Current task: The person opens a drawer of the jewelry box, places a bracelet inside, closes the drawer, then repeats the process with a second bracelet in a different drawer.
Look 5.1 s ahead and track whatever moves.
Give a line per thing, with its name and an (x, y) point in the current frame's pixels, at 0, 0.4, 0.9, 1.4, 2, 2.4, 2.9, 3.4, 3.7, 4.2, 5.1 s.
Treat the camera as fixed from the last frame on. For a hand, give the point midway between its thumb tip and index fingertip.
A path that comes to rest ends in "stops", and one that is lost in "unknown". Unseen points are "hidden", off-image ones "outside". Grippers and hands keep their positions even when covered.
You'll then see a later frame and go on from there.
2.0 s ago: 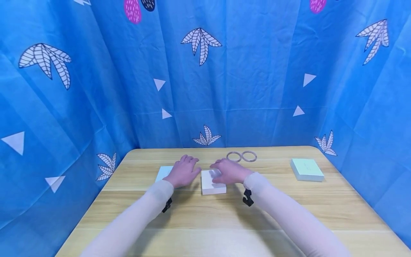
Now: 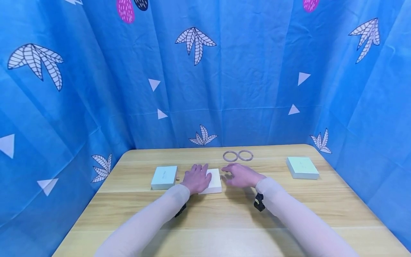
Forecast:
right hand: (219, 175) (219, 177) (219, 178) (219, 182) (218, 181) (218, 180) (220, 179) (222, 180) (221, 180) (221, 180) (227, 179)

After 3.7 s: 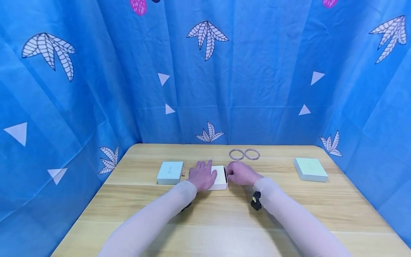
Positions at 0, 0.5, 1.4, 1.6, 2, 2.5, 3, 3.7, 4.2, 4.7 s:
right hand: (227, 179) (227, 178) (234, 178) (236, 178) (239, 178) (240, 177) (242, 177) (241, 174) (240, 165) (235, 159)

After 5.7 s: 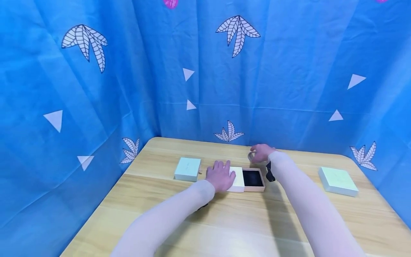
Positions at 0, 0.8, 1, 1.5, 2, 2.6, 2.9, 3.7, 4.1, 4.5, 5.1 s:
pale purple bangle bracelet: (255, 157) (255, 157) (255, 157) (255, 158) (256, 157) (259, 159) (261, 161) (263, 168) (260, 173) (256, 176) (251, 177)
right hand: (249, 157) (250, 157) (250, 157) (250, 157) (251, 156) (255, 159) (256, 162) (259, 171) (257, 175) (253, 177) (247, 178)

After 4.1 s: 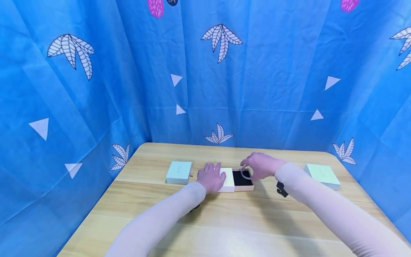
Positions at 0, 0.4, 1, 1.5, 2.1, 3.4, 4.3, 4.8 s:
pale purple bangle bracelet: (248, 172) (245, 175) (239, 177) stops
right hand: (245, 174) (242, 177) (236, 178) (234, 178) (234, 179) (246, 179) stops

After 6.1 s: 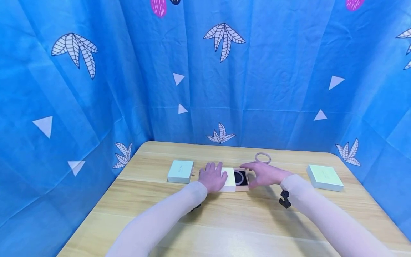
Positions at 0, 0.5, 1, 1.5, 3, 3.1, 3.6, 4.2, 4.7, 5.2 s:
left hand: (221, 167) (221, 168) (221, 167) (221, 167) (221, 167) (221, 168) (221, 167) (221, 167) (225, 170) (223, 179)
right hand: (242, 178) (239, 178) (238, 177) (235, 177) (230, 176) (229, 177) stops

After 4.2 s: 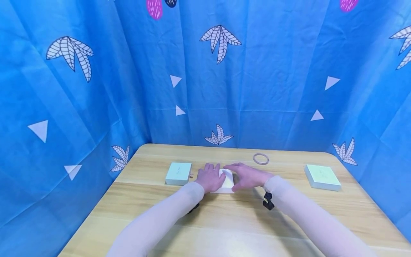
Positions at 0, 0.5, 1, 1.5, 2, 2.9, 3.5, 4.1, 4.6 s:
white jewelry box with sliding drawer: (222, 181) (222, 181) (222, 182) (221, 181) (214, 178) (204, 176) stops
left hand: (219, 169) (223, 172) (221, 181) (220, 179) (213, 177) (202, 175) (201, 175) (201, 176) (207, 172)
right hand: (225, 180) (225, 180) (225, 180) (224, 179) (217, 177) (207, 175) stops

